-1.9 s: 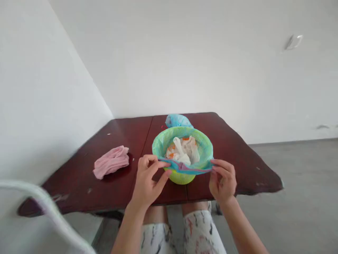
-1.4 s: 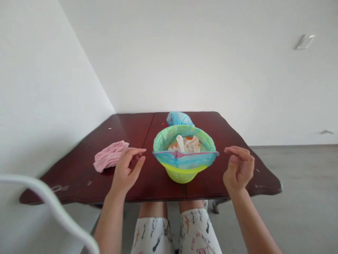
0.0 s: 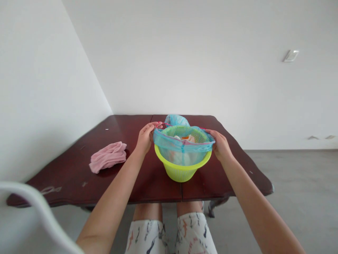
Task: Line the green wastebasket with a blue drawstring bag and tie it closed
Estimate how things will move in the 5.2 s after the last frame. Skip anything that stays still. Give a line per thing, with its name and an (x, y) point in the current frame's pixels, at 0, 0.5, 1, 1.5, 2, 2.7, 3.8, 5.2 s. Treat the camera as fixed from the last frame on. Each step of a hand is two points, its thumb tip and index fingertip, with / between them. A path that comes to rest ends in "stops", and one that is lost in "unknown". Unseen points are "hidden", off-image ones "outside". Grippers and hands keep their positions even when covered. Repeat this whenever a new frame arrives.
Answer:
blue drawstring bag with trash: (183, 147) (184, 141) (183, 145) (184, 143) (182, 143) (179, 153) (180, 154) (180, 163)
left hand: (156, 125)/(157, 125) (147, 118)/(144, 116) (150, 126)/(147, 129) (126, 103)/(129, 118) (136, 103)/(131, 79) (191, 154)/(207, 102) (190, 94)/(190, 117) (177, 118)/(203, 116)
right hand: (210, 131)/(206, 132) (217, 126)/(218, 125) (224, 126)/(224, 132) (253, 122)/(252, 136) (237, 125)/(242, 94) (187, 107)/(168, 104) (188, 111)/(186, 113) (184, 120)/(177, 141)

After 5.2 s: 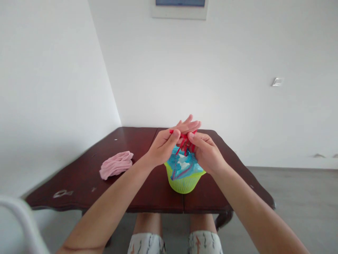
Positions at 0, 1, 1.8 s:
blue drawstring bag with trash: (184, 163) (185, 154) (157, 114)
left hand: (183, 131)/(200, 130) (177, 145)/(177, 146) (133, 81)/(143, 85)
right hand: (187, 132)/(182, 146) (205, 143)/(204, 135) (226, 192)/(222, 193)

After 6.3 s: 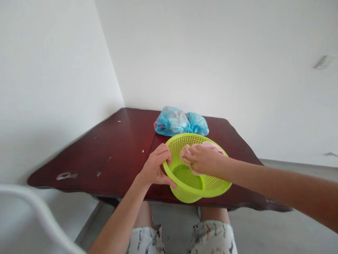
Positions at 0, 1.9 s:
green plastic wastebasket: (195, 168) (200, 162)
pink cloth: (209, 150) (208, 173)
left hand: (179, 190)/(166, 166) (189, 174)/(172, 166)
right hand: (193, 165)/(191, 165) (192, 177)/(185, 169)

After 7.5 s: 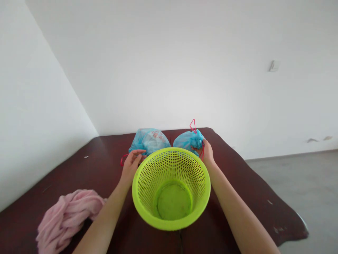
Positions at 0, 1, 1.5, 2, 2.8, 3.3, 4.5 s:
blue drawstring bag with trash: (149, 141) (163, 135) (170, 132) stops
blue drawstring bag: (189, 142) (182, 134) (168, 142) (164, 147) (166, 148) (164, 146) (167, 148)
right hand: (200, 137)/(197, 140) (196, 123)/(197, 130) (173, 137)/(173, 140) unknown

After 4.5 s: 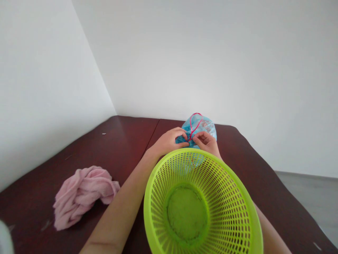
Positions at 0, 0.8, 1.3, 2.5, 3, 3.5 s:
blue drawstring bag: (189, 144) (186, 141) (190, 144) (182, 140) (189, 144) (185, 139)
left hand: (188, 145)/(186, 142) (181, 123)/(179, 127) (188, 136)/(187, 134) (159, 111)/(163, 124) (187, 149)/(183, 145) (186, 130)/(185, 129)
right hand: (192, 137)/(194, 139) (201, 131)/(203, 134) (193, 137)/(194, 136) (212, 127)/(212, 133) (223, 122)/(209, 125) (234, 133)/(241, 123)

